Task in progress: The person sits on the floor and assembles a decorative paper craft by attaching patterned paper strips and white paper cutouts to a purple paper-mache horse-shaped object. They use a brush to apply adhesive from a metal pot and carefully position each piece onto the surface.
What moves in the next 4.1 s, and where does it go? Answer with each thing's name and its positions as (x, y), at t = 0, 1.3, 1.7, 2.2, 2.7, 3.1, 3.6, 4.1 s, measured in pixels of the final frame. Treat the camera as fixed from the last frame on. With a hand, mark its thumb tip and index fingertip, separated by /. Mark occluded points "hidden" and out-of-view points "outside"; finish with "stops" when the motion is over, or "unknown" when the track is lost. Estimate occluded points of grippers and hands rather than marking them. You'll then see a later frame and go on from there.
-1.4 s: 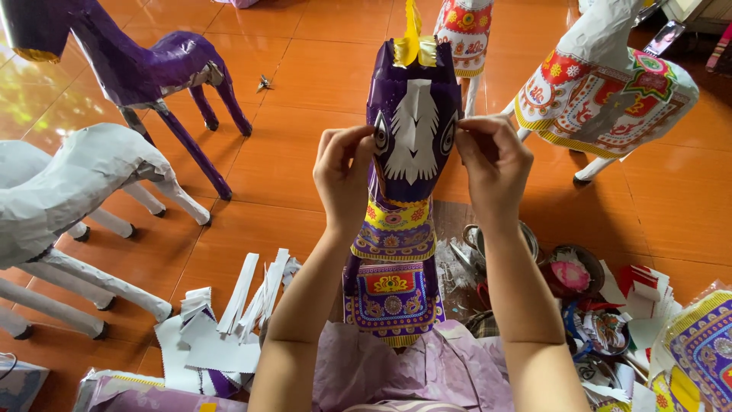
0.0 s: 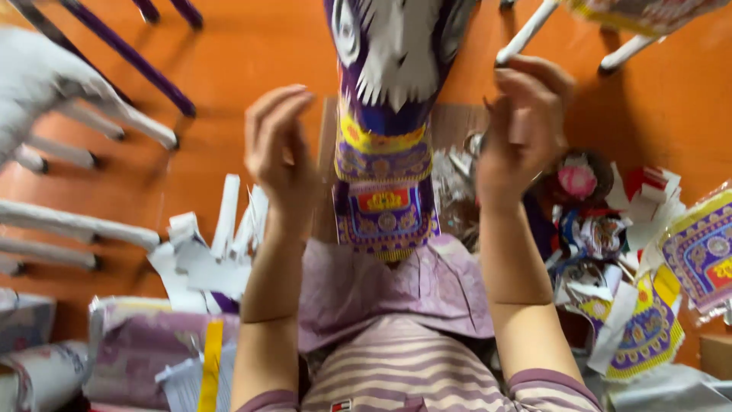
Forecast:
white fringed paper strip: hidden hidden hidden (247, 252) (309, 200) (375, 223) (382, 227) (390, 220)
white fringed paper strip: hidden hidden hidden (247, 252) (313, 203) (413, 215) (494, 146) hidden
left hand: (297, 113)/(310, 99) (263, 201)/(254, 191) (272, 202)/(258, 202) (251, 203)/(252, 204) (303, 214)/(304, 202) (364, 209)/(366, 209) (384, 204)/(381, 215) (389, 217)/(382, 206)
right hand: (494, 94)/(496, 77) (364, 238)/(356, 236) (384, 250)/(378, 248) (391, 252)/(385, 249) (358, 240)/(352, 236) (420, 196)/(420, 197) (497, 144)/(500, 133) (490, 147)/(485, 142)

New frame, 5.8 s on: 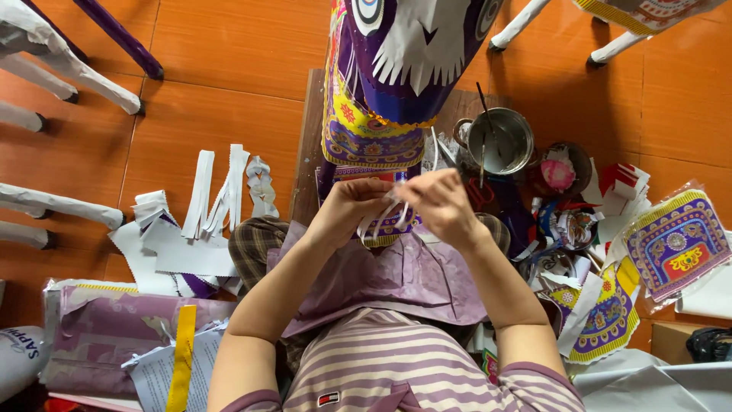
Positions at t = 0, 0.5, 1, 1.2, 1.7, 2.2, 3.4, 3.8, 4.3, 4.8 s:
white fringed paper strip: (371, 223) (339, 168) (354, 99) (374, 133) (394, 147) (356, 140) (364, 146) (364, 148) (366, 144) (357, 158)
white fringed paper strip: (403, 212) (411, 165) (427, 132) (426, 138) (416, 134) (421, 126) (419, 136) (417, 137) stops
left hand: (387, 202)/(390, 187) (347, 143)/(341, 117) (338, 88)/(332, 50) (348, 89)/(343, 48) (357, 99)/(353, 44) (335, 99)/(348, 48) (347, 133)/(353, 69) (343, 129)/(348, 64) (345, 127)/(350, 66) (334, 129)/(350, 86)
right hand: (404, 190)/(395, 194) (426, 161)/(427, 155) (446, 70)/(460, 55) (443, 71)/(458, 54) (449, 64)/(456, 49) (455, 69)/(458, 51) (460, 92)/(448, 67) (456, 95)/(441, 76) (457, 101)/(443, 77) (448, 114)/(436, 95)

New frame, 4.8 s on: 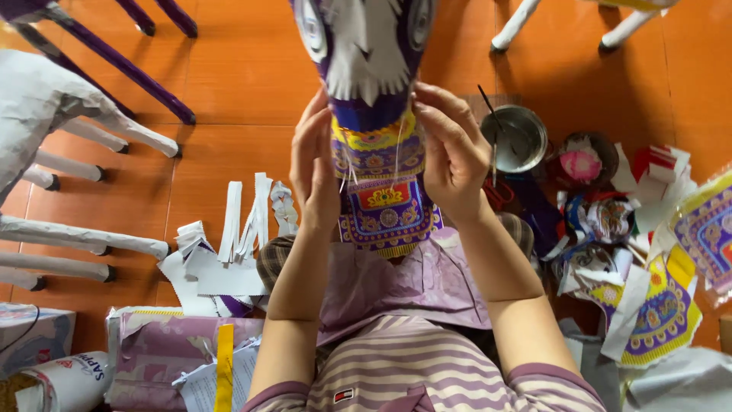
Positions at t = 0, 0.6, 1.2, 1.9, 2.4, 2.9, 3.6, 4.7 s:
white fringed paper strip: (348, 171) (309, 150) stops
white fringed paper strip: (399, 147) (345, 158) stops
left hand: (323, 146)/(335, 106) (358, 256)/(363, 241) (373, 246)/(374, 232) (420, 237)/(416, 253) unknown
right hand: (426, 119)/(409, 102) (512, 223)/(513, 225) (563, 252)/(561, 247) (533, 173)/(535, 162) (536, 158)/(534, 139) (541, 146)/(547, 138) (524, 155)/(525, 156) (490, 207)/(490, 206)

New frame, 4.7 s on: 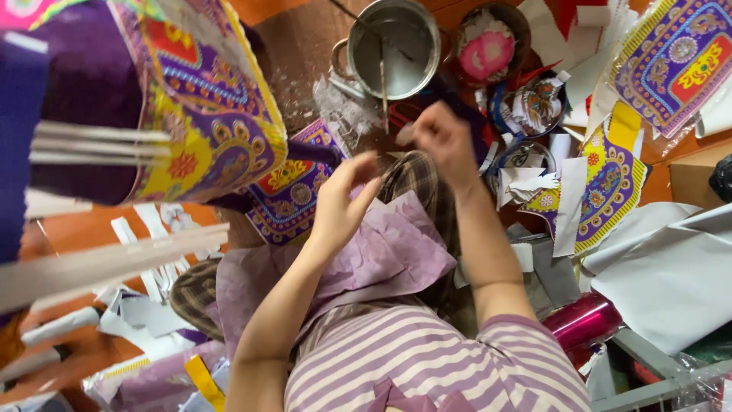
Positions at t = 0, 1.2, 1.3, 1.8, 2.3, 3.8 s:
small round yellow paper cutout: (406, 134) (322, 183) (313, 184) (320, 184) (322, 186) (294, 173)
left hand: (380, 182)/(375, 156) (319, 187)/(318, 184) (312, 188)/(311, 186) (317, 187)/(317, 185) (323, 191)/(322, 187) (296, 176)/(293, 169)
right hand: (416, 130)/(416, 129) outside outside outside (397, 9)/outside (389, 17)/(388, 13)

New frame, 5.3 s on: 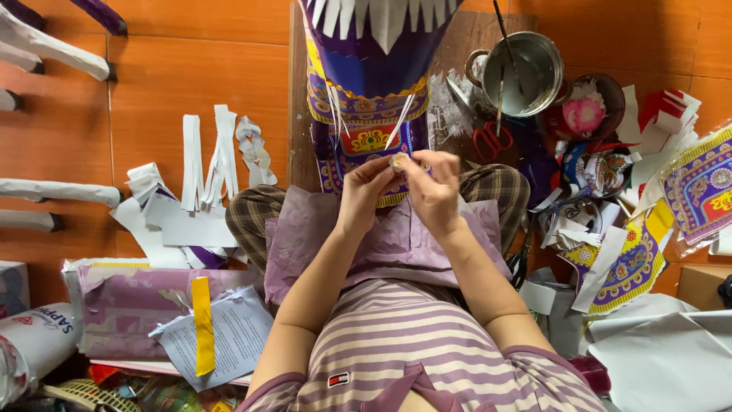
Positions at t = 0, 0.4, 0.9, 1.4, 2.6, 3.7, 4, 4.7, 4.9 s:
small round yellow paper cutout: (396, 162) (373, 148) outside hidden hidden hidden hidden hidden hidden
small round yellow paper cutout: (400, 161) (412, 152) outside hidden hidden (263, 37) hidden hidden hidden
blue craft knife: hidden hidden hidden hidden hidden hidden hidden (709, 59) outside
left hand: (391, 171)/(391, 158) (368, 155)/(362, 145) (295, 14)/outside (314, 23)/outside (343, 69)/outside (293, 153)/(294, 147) (273, 129)/(267, 104) (388, 34)/outside (397, 29)/outside
right hand: (409, 163)/(398, 159) (420, 153)/(412, 151) outside (465, 0)/outside outside (524, 121)/(520, 117) (516, 125)/(517, 125) (705, 64)/outside outside

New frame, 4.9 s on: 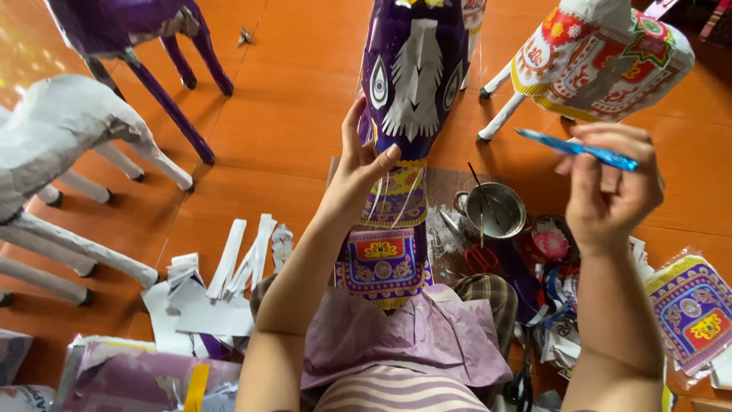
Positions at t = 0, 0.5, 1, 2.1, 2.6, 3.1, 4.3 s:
blue craft knife: (578, 150) outside outside outside hidden hidden (494, 261)
left hand: (396, 152)/(364, 98) (399, 158)/(360, 96) (394, 141)/(363, 82) (399, 129)/(356, 79) (408, 143)/(371, 89) (402, 148)/(365, 93) (358, 290)/(360, 284)
right hand: (585, 148)/(595, 142) outside outside outside unknown

